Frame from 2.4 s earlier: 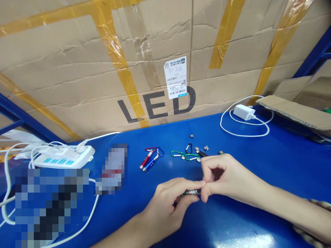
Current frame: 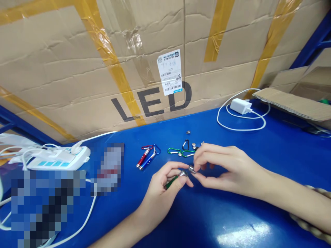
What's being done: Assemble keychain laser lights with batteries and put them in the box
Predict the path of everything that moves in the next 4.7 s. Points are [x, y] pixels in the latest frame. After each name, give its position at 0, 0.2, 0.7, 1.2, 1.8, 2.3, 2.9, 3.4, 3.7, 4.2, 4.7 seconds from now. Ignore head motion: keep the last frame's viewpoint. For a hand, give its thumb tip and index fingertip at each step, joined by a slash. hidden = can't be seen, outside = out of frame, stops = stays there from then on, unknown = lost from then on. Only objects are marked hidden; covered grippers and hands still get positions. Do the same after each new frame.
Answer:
green laser light body: [174, 180] [174, 180] [177, 179] [180, 184] [176, 178] [178, 182] [177, 185] [177, 185] [179, 180] [175, 178] [179, 184]
silver end cap: [191, 169] [191, 167] [191, 174] [193, 180] [189, 175] [192, 181] [190, 183] [190, 181] [190, 178] [187, 176] [192, 183]
left hand: [190, 173]/[189, 169] [190, 173]/[189, 169] [189, 179]/[190, 172] [190, 181]/[195, 179] [182, 176]/[190, 172] [188, 181]/[194, 180] [187, 184]/[187, 191] [188, 181]/[192, 184] [186, 178]/[195, 177] [181, 177]/[189, 176] [187, 184]/[188, 191]
right hand: [198, 172]/[198, 173] [196, 172]/[197, 172] [193, 172]/[195, 174] [190, 181]/[196, 183] [189, 179]/[189, 168] [195, 175]/[194, 180] [188, 181]/[197, 186] [185, 187]/[201, 190] [184, 182]/[198, 186] [193, 175]/[189, 176] [195, 176]/[197, 186]

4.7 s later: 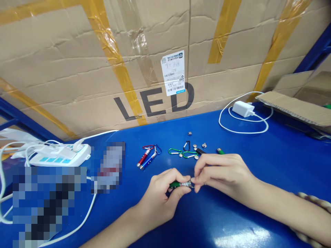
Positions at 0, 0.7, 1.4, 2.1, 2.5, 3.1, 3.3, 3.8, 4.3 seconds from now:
green laser light body: [179, 185] [179, 181] [183, 188] [183, 194] [182, 188] [181, 181] [180, 184] [181, 190] [181, 189]
silver end cap: [192, 184] [192, 180] [196, 188] [194, 193] [192, 187] [190, 180] [192, 182] [192, 186] hidden
left hand: [187, 185]/[189, 192] [192, 189]/[189, 184] [190, 190]/[194, 196] [192, 195]/[197, 190] [188, 186]/[195, 176] [183, 180]/[193, 180] [186, 184]/[190, 187] [187, 189]/[188, 197] [189, 187]/[189, 193]
right hand: [196, 178]/[197, 187] [192, 180]/[196, 185] [194, 193]/[198, 196] [187, 200]/[207, 220] [185, 187]/[202, 209] [195, 178]/[192, 182] [194, 182]/[193, 186] [186, 187]/[195, 190] [186, 190]/[201, 191]

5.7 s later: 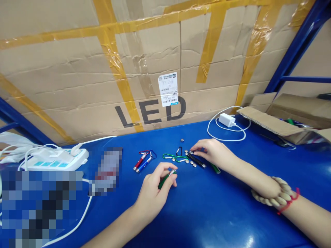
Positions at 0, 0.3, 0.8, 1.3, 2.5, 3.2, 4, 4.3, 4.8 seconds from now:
green laser light body: [165, 178] [168, 178] [168, 176] [164, 171] [172, 180] [178, 186] [168, 179] [167, 179] [170, 184]
silver end cap: hidden [196, 151] [182, 161] [176, 167] [181, 175] [187, 185] [179, 174] [178, 173] [181, 181]
left hand: [174, 174]/[178, 171] [176, 175]/[179, 166] [174, 172]/[180, 172] [169, 168]/[175, 171] [176, 178]/[184, 181] [184, 184]/[189, 189] [176, 175]/[181, 187] [176, 175]/[179, 187] [178, 182]/[186, 193]
right hand: [195, 152]/[191, 152] [195, 154]/[196, 153] [183, 159]/[182, 162] [177, 165]/[177, 168] [179, 172]/[182, 177] [184, 189]/[187, 184] [179, 176]/[181, 176] [189, 170]/[181, 175] [188, 174]/[180, 181]

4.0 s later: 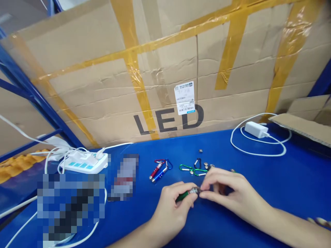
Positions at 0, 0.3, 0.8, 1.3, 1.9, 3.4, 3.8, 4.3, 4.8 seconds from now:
green laser light body: [186, 194] [185, 195] [188, 201] [191, 204] [191, 201] [190, 200] [197, 211] [190, 200] [194, 207]
silver end cap: [199, 191] [198, 190] [202, 199] [204, 204] [202, 200] [204, 197] [211, 210] [205, 195] [208, 206]
left hand: [195, 192]/[201, 206] [195, 191]/[199, 206] [198, 200]/[208, 215] [201, 207]/[211, 213] [199, 203]/[206, 204] [201, 201]/[205, 188] [209, 209]/[220, 206] [198, 199]/[205, 202] [201, 205]/[213, 218]
right hand: [199, 193]/[202, 193] [212, 188]/[201, 192] [211, 193]/[200, 199] [203, 204]/[207, 211] [197, 205]/[205, 204] [204, 205]/[205, 198] [208, 220]/[215, 198] [206, 200]/[204, 194] [210, 203]/[211, 210]

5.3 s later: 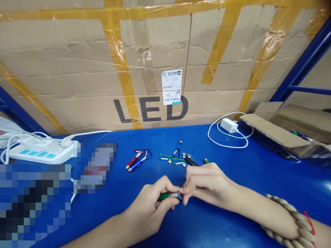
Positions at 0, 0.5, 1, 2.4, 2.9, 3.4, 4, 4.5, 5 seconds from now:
green laser light body: [169, 196] [167, 195] [166, 191] [163, 193] [165, 197] [163, 186] [166, 185] [171, 188] [174, 198]
silver end cap: [181, 195] [181, 194] [179, 190] [175, 188] [178, 195] [175, 180] [178, 183] [180, 186] [184, 196]
left hand: [175, 196]/[177, 200] [176, 196]/[172, 198] [175, 190]/[173, 191] [175, 190]/[178, 190] [178, 199]/[172, 199] [172, 183]/[171, 187] [174, 186]/[178, 191] [174, 188]/[185, 194] [179, 198]/[189, 200]
right hand: [184, 194]/[184, 199] [182, 195]/[184, 201] [178, 197]/[184, 194] [186, 186]/[180, 190] [176, 202]/[181, 202] [173, 182]/[179, 186] [176, 183]/[178, 182] [179, 189]/[184, 188] [181, 201]/[189, 196]

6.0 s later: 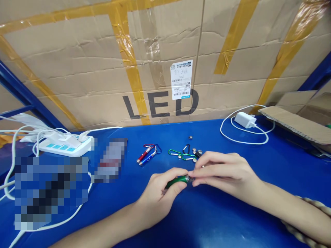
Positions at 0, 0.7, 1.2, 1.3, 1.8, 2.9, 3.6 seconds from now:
green laser light body: [177, 180] [180, 186] [179, 185] [177, 181] [177, 182] [176, 181] [171, 174]
silver end cap: [190, 178] [192, 185] [190, 181] hidden hidden hidden hidden
green laser light body: [219, 158] [219, 158] [219, 158] hidden hidden hidden [232, 183]
left hand: [184, 181]/[193, 179] [184, 186]/[190, 190] [185, 185]/[186, 188] [183, 183]/[184, 182] [183, 178]/[187, 176] [182, 178]/[187, 174] [180, 169]/[181, 171]
right hand: [197, 180]/[190, 177] [192, 185]/[196, 191] [183, 185]/[200, 188] [185, 177]/[199, 183] [198, 149]/[201, 154] [195, 162]/[190, 158] [200, 163]/[193, 151]

